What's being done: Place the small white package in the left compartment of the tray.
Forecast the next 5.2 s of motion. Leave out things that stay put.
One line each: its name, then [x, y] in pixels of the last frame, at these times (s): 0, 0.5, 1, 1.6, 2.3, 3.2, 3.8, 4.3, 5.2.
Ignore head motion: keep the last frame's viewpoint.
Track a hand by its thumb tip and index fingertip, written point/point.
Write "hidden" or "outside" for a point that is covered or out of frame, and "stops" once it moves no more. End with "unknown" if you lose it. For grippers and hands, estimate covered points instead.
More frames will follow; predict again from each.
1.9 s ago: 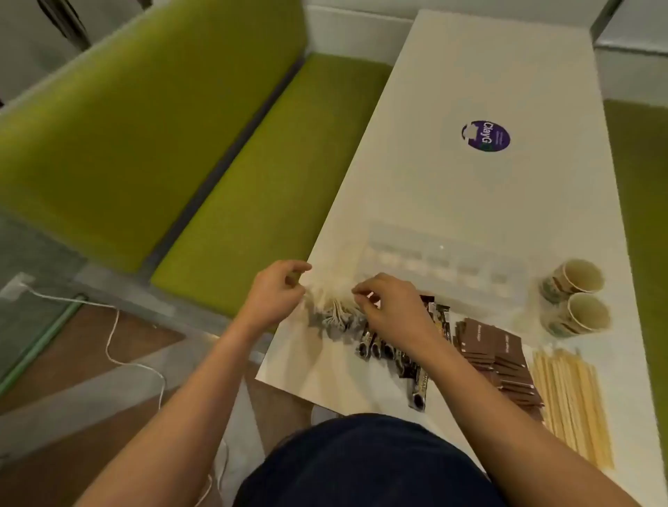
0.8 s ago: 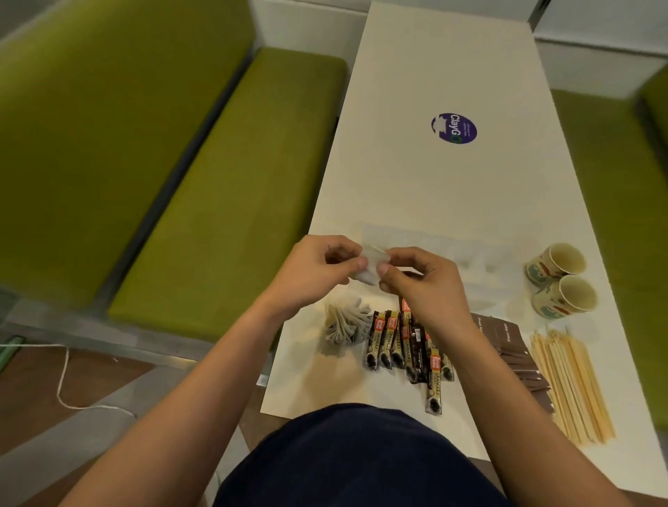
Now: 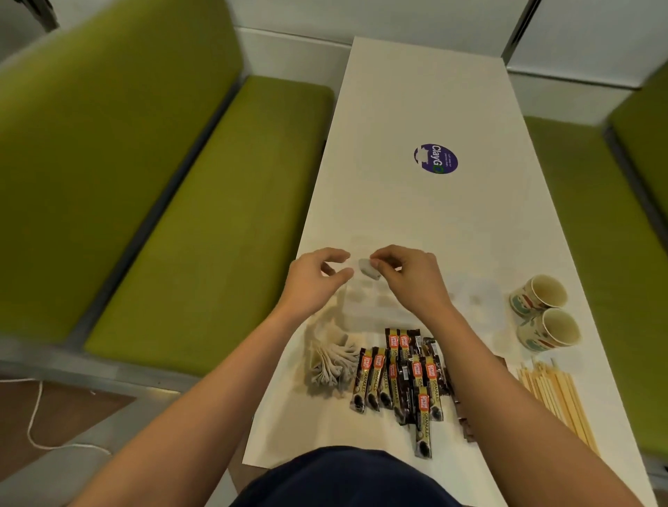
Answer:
white tea bag: [369, 269] [374, 257] [366, 267] [358, 283] [360, 285] hidden hidden hidden hidden
white tea bag: hidden hidden hidden hidden hidden [374, 297] [372, 268] [359, 287] [362, 287]
left hand: [352, 269]/[348, 255] [347, 282]/[332, 258] [345, 283]/[349, 265] [343, 281]/[342, 265] [322, 322]/[331, 323] [366, 301]/[371, 295] [366, 266]/[371, 264] [352, 287]/[354, 271] [336, 370]/[322, 338]
right hand: [376, 261]/[372, 260] [388, 245]/[382, 243] [376, 257]/[372, 256] [368, 267]/[371, 267] [356, 324]/[344, 309] [385, 298]/[391, 285] [384, 259]/[381, 255] [368, 270]/[366, 263] [342, 349]/[328, 334]

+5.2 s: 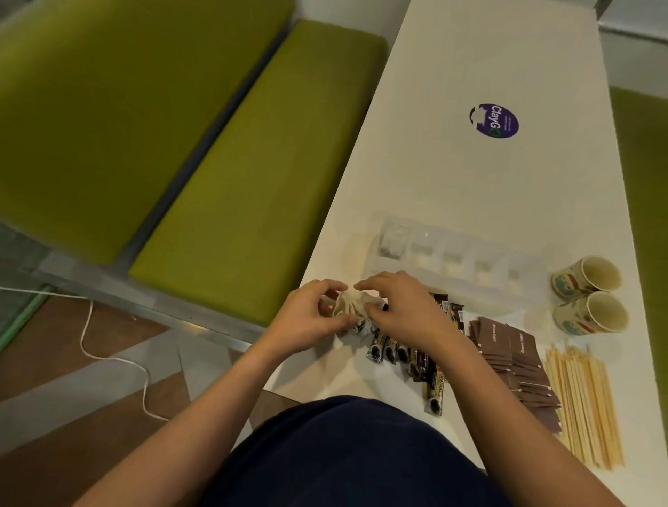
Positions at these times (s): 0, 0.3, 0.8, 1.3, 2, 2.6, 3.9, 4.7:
small stack of white tea bags: hidden [343, 311] [340, 314] [338, 305] [363, 313] [384, 309] [445, 256] [404, 253]
left hand: [358, 318]/[347, 288] [355, 326]/[344, 289] [351, 331]/[344, 297] [330, 314]/[336, 297] [362, 320]/[359, 304] [378, 309]/[366, 288] [433, 256]/[440, 243] [393, 254]/[398, 252]
right hand: [366, 300]/[353, 285] [356, 306]/[352, 289] [352, 320]/[352, 309] [366, 315]/[359, 302] [369, 296]/[363, 292] [401, 302]/[402, 294] [403, 305]/[401, 292] [471, 285]/[473, 277]

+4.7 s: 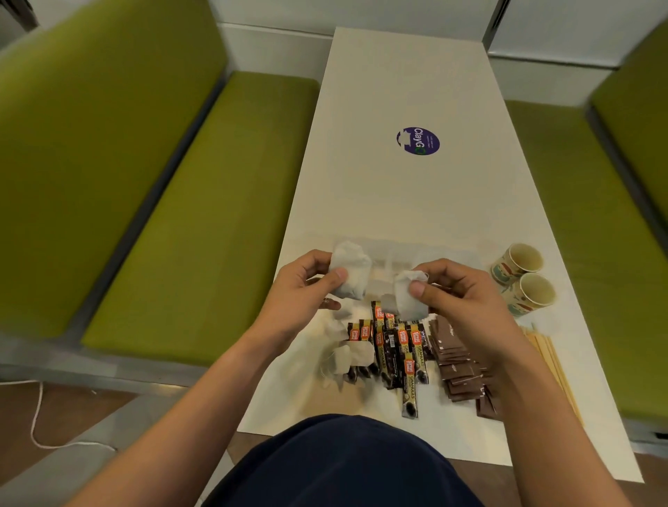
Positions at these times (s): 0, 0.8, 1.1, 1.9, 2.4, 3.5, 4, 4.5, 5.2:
small stack of white tea bags: [351, 269] [364, 278] [365, 273] [347, 271] [357, 283] [347, 256] [344, 260] [344, 263] [342, 266]
white tea bag: [410, 294] [371, 282] [369, 279] [395, 297] [362, 293] [347, 259] [344, 262] [343, 264] hidden
left hand: [342, 272]/[345, 269] [357, 277]/[365, 280] [359, 276]/[362, 276] [338, 270]/[340, 274] [351, 286]/[359, 288] [344, 251]/[341, 249] [341, 258]/[339, 258] [350, 277]/[332, 227] [350, 279]/[333, 234]
right hand: [412, 287]/[410, 279] [376, 274]/[383, 272] [400, 275]/[403, 248] [398, 293]/[406, 247] [365, 287]/[367, 252] [353, 253]/[354, 241] [351, 255]/[348, 247] [347, 258]/[340, 249] [349, 256]/[348, 253]

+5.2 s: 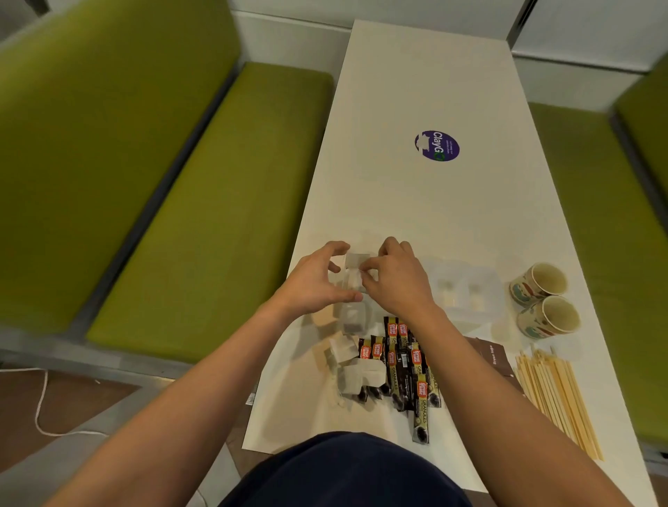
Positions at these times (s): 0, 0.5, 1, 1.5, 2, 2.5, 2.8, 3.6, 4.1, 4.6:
white tea bag: [367, 373] [367, 373] [358, 374] [368, 356] [367, 337] [345, 326] [331, 327] [342, 320] [352, 330] [357, 318]
white tea bag: [343, 349] [343, 349] [344, 349] [350, 326] [363, 334] [345, 323] [331, 325] [340, 318] [351, 328] [357, 317]
white tea bag: hidden hidden hidden [348, 370] [348, 370] [348, 370] [348, 370] [356, 338] [354, 335] [358, 323]
left hand: [364, 294]/[348, 246] [361, 281]/[352, 252] [330, 355]/[342, 341] [346, 321]/[350, 317] [365, 323]/[371, 321] [338, 315]/[343, 314] [323, 317]/[328, 316] [333, 312]/[337, 308] [343, 321]/[348, 319] [351, 319]/[357, 314]
right hand: [363, 269]/[362, 265] [373, 267]/[370, 256] [347, 383]/[360, 361] [379, 355]/[374, 340] [374, 325]/[377, 321] [370, 344]/[362, 338] [355, 345]/[357, 340] [368, 351]/[358, 328] [355, 327]/[364, 321] [360, 326]/[360, 300]

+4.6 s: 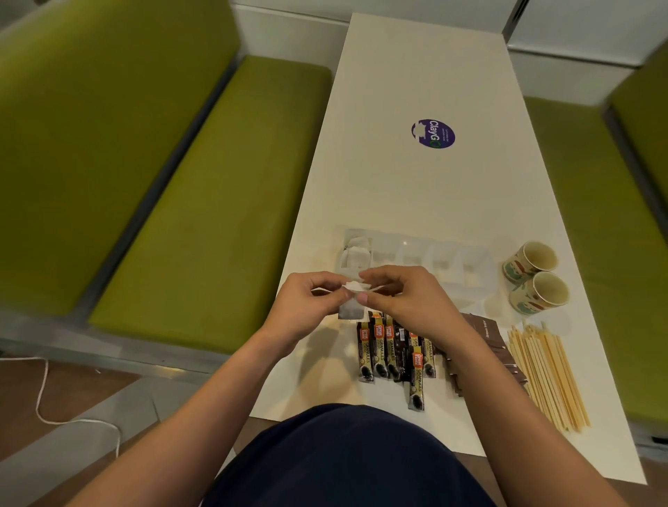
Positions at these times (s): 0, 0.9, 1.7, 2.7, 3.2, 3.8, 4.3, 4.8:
white tea bag: [355, 290] [357, 254] [354, 254] [357, 252] hidden hidden hidden hidden
white tea bag: [355, 287] [357, 253] [354, 252] hidden hidden hidden hidden hidden
white tea bag: [356, 292] [358, 256] [355, 256] [357, 254] hidden hidden hidden hidden
white tea bag: [351, 309] [351, 309] [351, 309] [346, 290] [363, 240] [356, 250] stops
left hand: [349, 291]/[354, 285] [353, 250]/[350, 237] [355, 264]/[351, 270] [337, 293]/[334, 294] [356, 239]/[354, 236] [362, 272]/[345, 222] [361, 268]/[343, 218] [359, 268]/[344, 220]
right hand: [357, 295]/[358, 273] [365, 246]/[363, 243] [360, 250]/[360, 241] [363, 293]/[365, 269] [376, 239]/[375, 223] [364, 253]/[365, 235] [359, 251]/[361, 233] [362, 250]/[359, 247]

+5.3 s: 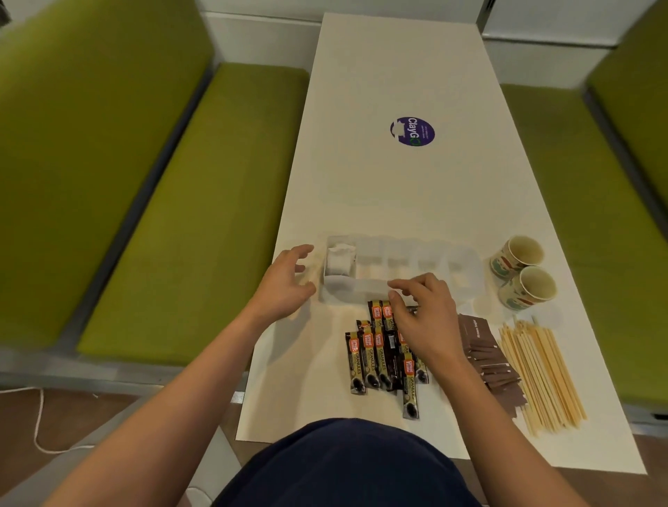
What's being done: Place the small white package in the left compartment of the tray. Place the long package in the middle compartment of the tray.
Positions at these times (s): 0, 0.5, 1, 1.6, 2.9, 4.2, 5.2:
black and gold coffee stick: hidden hidden hidden hidden [419, 285] [377, 247] [379, 246]
black and gold coffee stick: [355, 363] [355, 363] [355, 363] [355, 363] [355, 363] [355, 363] [334, 329]
black and gold coffee stick: [368, 354] [368, 354] [368, 354] [368, 354] [368, 354] [368, 354] [361, 305]
left hand: [310, 283]/[311, 246] [319, 253]/[323, 252] [342, 229]/[347, 226] [336, 261]/[347, 246] [363, 250]/[367, 245] [362, 221]/[363, 203] [339, 328]/[327, 304]
right hand: [394, 292]/[390, 281] [385, 285]/[386, 271] [379, 277]/[379, 277] [400, 293]/[393, 287] [422, 284]/[425, 269] [382, 230]/[390, 217] [360, 307]/[361, 303]

